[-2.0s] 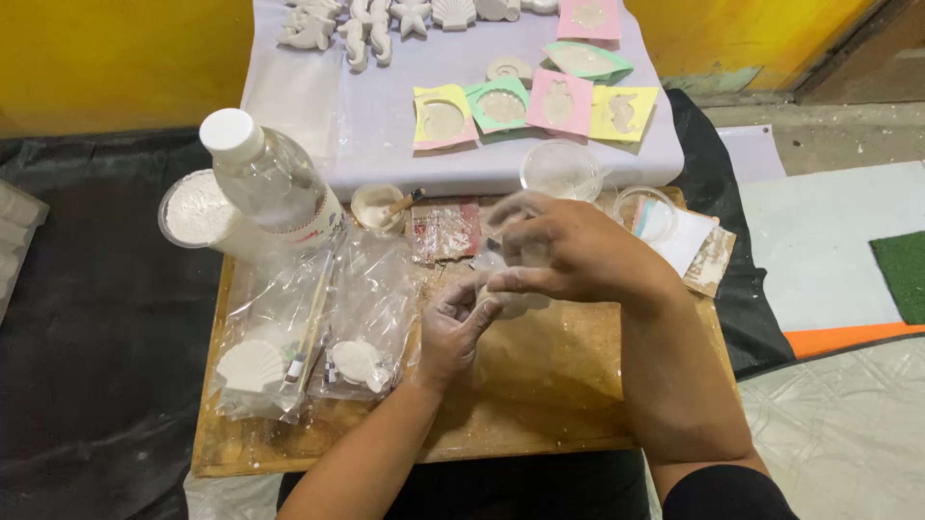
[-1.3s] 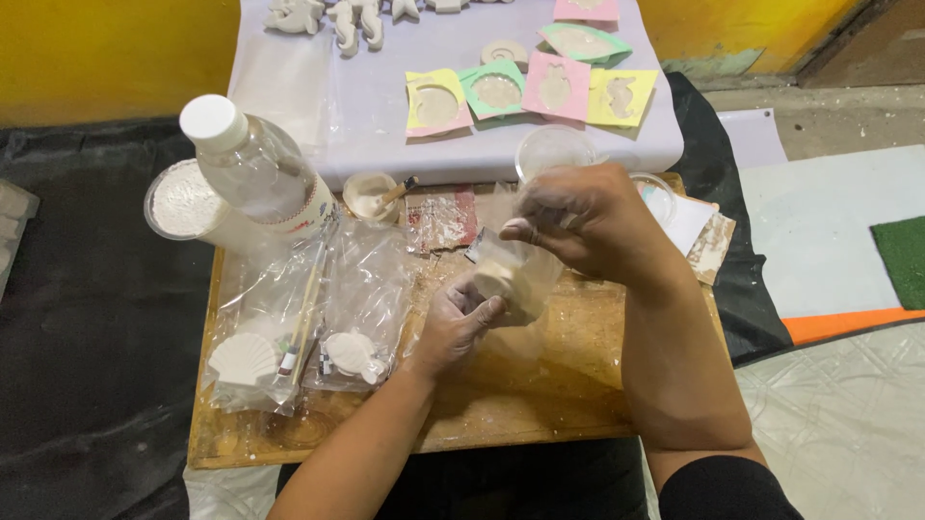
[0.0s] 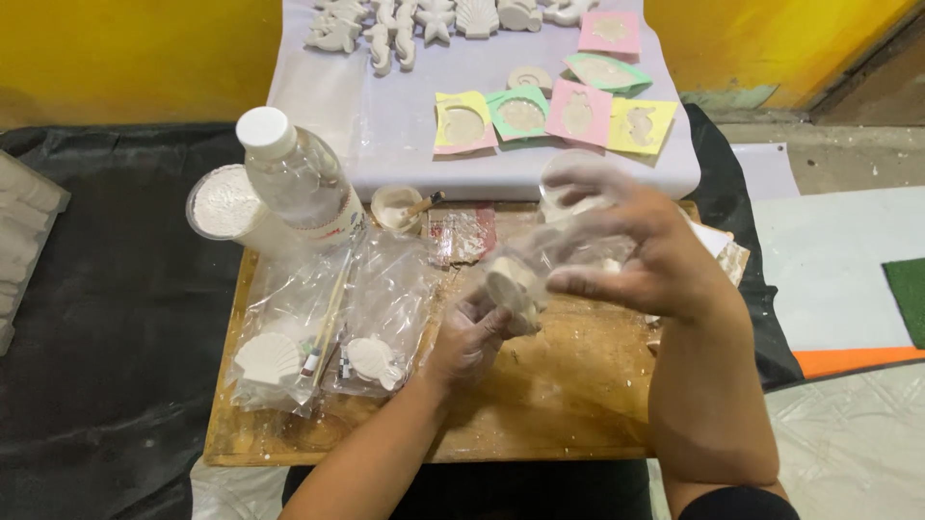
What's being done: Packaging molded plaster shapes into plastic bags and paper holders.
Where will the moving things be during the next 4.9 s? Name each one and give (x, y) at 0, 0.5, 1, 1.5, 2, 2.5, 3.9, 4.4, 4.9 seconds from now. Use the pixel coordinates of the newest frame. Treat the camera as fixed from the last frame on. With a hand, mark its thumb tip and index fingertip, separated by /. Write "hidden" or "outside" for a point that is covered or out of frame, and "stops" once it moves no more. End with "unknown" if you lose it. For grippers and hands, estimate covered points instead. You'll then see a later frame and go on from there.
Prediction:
clear plastic bag: (546, 257) (526, 257) (526, 248) (532, 247) (532, 240) (532, 233) (540, 241) stops
white plaster fish shape: (513, 293) (498, 296) (497, 303) (488, 304) (480, 298) (480, 286) stops
left hand: (508, 309)/(515, 281) (511, 302)/(504, 291) (490, 293)/(491, 295) (488, 290)/(492, 272) (469, 285)/(479, 266) (470, 284)/(480, 267) (470, 283)/(488, 270) stops
right hand: (550, 289)/(547, 260) (512, 260)/(519, 261) (521, 266)/(525, 257) (632, 132)/(641, 163) (496, 286)/(506, 283) (568, 248)/(590, 253) (657, 287)/(649, 243) (654, 288)/(649, 243) (645, 288)/(649, 246)

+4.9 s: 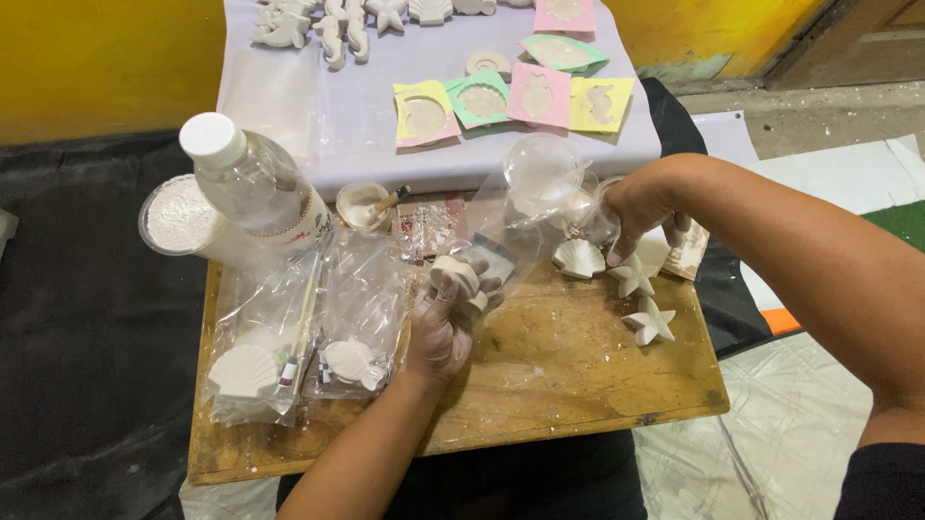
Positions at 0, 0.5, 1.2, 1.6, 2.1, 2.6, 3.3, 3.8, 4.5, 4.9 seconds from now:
small folded paper packet: hidden hidden (590, 162) (579, 140) (545, 139) (531, 173) (549, 157) (555, 147) (550, 171) (566, 131)
right hand: (615, 266)/(616, 225) (609, 262)/(610, 224) (604, 167)/(598, 169) (594, 147)/(576, 148) (557, 152)/(540, 146) (543, 179)/(533, 186) (551, 157)/(549, 171) (565, 147)/(556, 147) (558, 175)/(544, 163) (581, 113)/(572, 115)

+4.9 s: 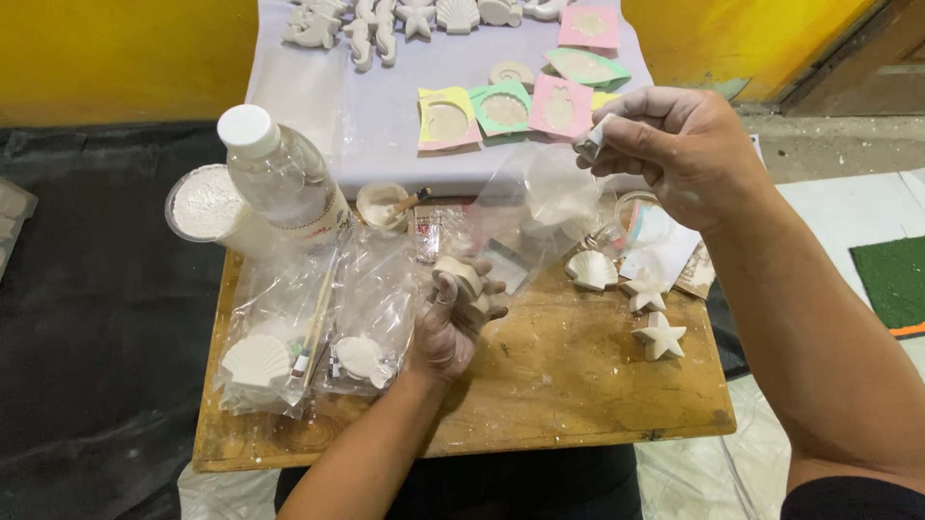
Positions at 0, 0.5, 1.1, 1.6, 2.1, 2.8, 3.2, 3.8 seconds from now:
clear plastic bag: (520, 224) (514, 223) (513, 239) (514, 244) (518, 227) (497, 224) (513, 238) (511, 223)
small folded paper packet: (591, 143) (580, 172) (547, 240) (524, 263) (504, 283) (491, 281) (496, 274) (503, 264)
left hand: (441, 277)/(472, 262) (445, 279)/(473, 268) (445, 277)/(467, 262) (449, 280)/(471, 266) (457, 288)/(472, 262) (468, 276)/(466, 275) (472, 280)/(472, 254) (478, 277)/(465, 262)
right hand: (607, 127)/(598, 129) (588, 175)/(575, 171) (564, 216)/(553, 214) (544, 233)/(548, 230) (560, 203)/(554, 192) (473, 291)/(489, 263) (482, 277)/(488, 258) (497, 265)/(506, 247)

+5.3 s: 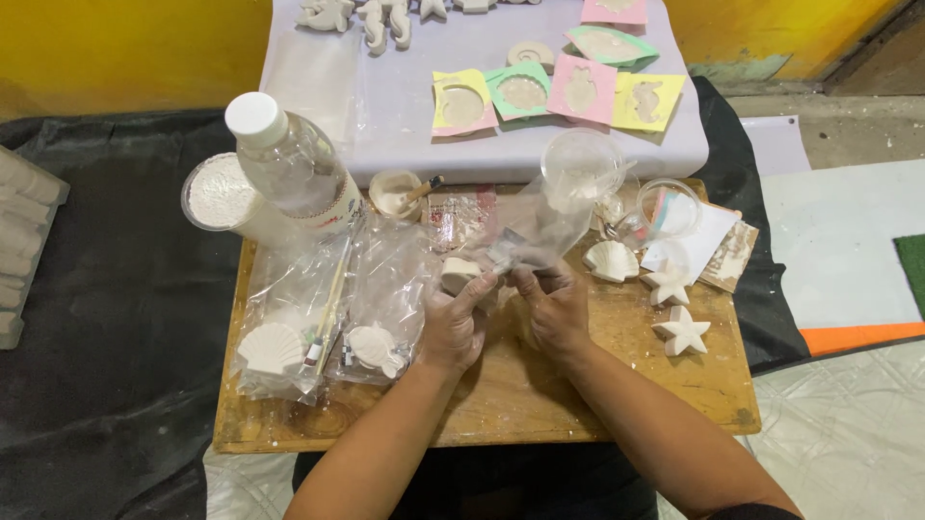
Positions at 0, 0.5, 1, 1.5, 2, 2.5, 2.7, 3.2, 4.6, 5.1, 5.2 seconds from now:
clear plastic bag: (523, 231) (534, 234) (529, 226) (519, 234) (524, 231) (510, 216) (514, 220) (521, 220) (376, 302) (379, 292) (379, 292)
white plaster fish shape: (462, 274) (473, 277) (472, 273) (469, 272) (469, 273) (468, 273) (469, 274) (493, 279) (365, 344) (360, 338) (360, 338)
small folded paper packet: (500, 261) (506, 270) (513, 278) (510, 272) hidden hidden hidden hidden hidden hidden hidden
left hand: (499, 276)/(478, 263) (495, 278)/(468, 256) (499, 279)/(470, 253) (501, 282)/(472, 251) (483, 264)/(464, 247) (478, 263)/(464, 254) (470, 258)/(465, 247) (469, 266)/(480, 251) (518, 269)/(540, 277) (528, 271)/(540, 271) (522, 275)/(529, 272)
right hand: (516, 262)/(516, 249) (514, 264)/(509, 267) (524, 250)/(522, 258) (510, 265)/(518, 272) (500, 278)/(519, 252) (502, 267)/(511, 251) (518, 261)/(521, 261) (515, 267)/(521, 261) (374, 245)/(375, 251) (403, 273)/(431, 214) (421, 269)/(444, 215)

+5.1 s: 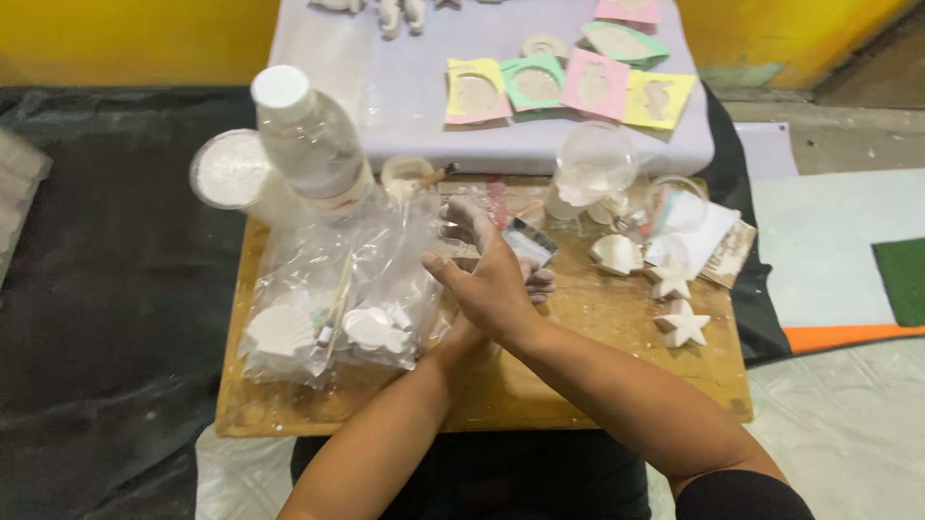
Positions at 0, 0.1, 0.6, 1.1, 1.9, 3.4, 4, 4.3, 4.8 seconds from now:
clear plastic bag: hidden hidden hidden hidden hidden (332, 57) (351, 65) (396, 74) (548, 263)
left hand: (535, 263)/(546, 263) (532, 266)/(537, 264) (501, 250)/(502, 261) (526, 257)/(519, 237) (523, 256)/(515, 239) (515, 281)/(512, 261) (537, 307)/(529, 267) (548, 269)/(530, 253) (467, 250)/(527, 269)
right hand: (427, 258)/(454, 200) (446, 255)/(469, 202) (627, 216)/(621, 213) (568, 252)/(552, 249) (571, 230)/(574, 212) (346, 87)/(373, 85) (370, 68)/(378, 80) (422, 85)/(411, 69) (570, 280)/(569, 288)

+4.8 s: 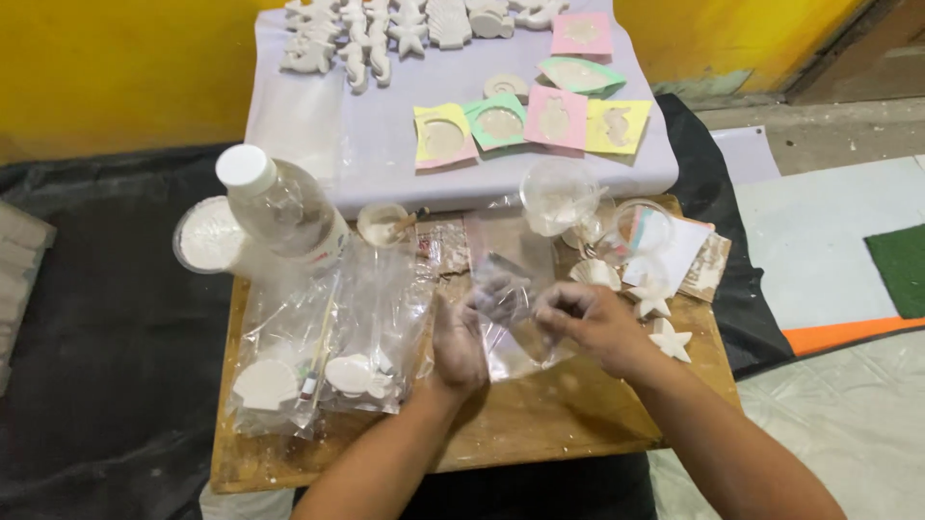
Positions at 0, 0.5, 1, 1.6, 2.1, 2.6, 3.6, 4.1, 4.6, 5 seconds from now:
clear plastic bag: (513, 296) (525, 331) (526, 341) (525, 339) (526, 341) stops
white plaster scallop shell: (594, 276) (594, 276) (594, 276) (594, 276) (594, 276) (581, 282) (572, 266) (552, 266) (530, 271) (516, 272)
left hand: (433, 290)/(493, 304) (517, 305)/(515, 314) (506, 297)/(512, 297) (504, 296)/(503, 294) (505, 296)/(504, 294) (504, 296)/(504, 295) (520, 312)/(516, 301) (511, 306)/(512, 302) (512, 300)/(521, 294) (504, 298)/(512, 287)
right hand: (535, 312)/(536, 319) (538, 344)/(550, 322) (540, 333)/(549, 334) (601, 300)/(624, 286) (577, 298)/(627, 278) (572, 305)/(598, 280) (573, 278)/(576, 256) (554, 273)/(561, 260) (532, 274)/(538, 263) (514, 270)/(523, 265)

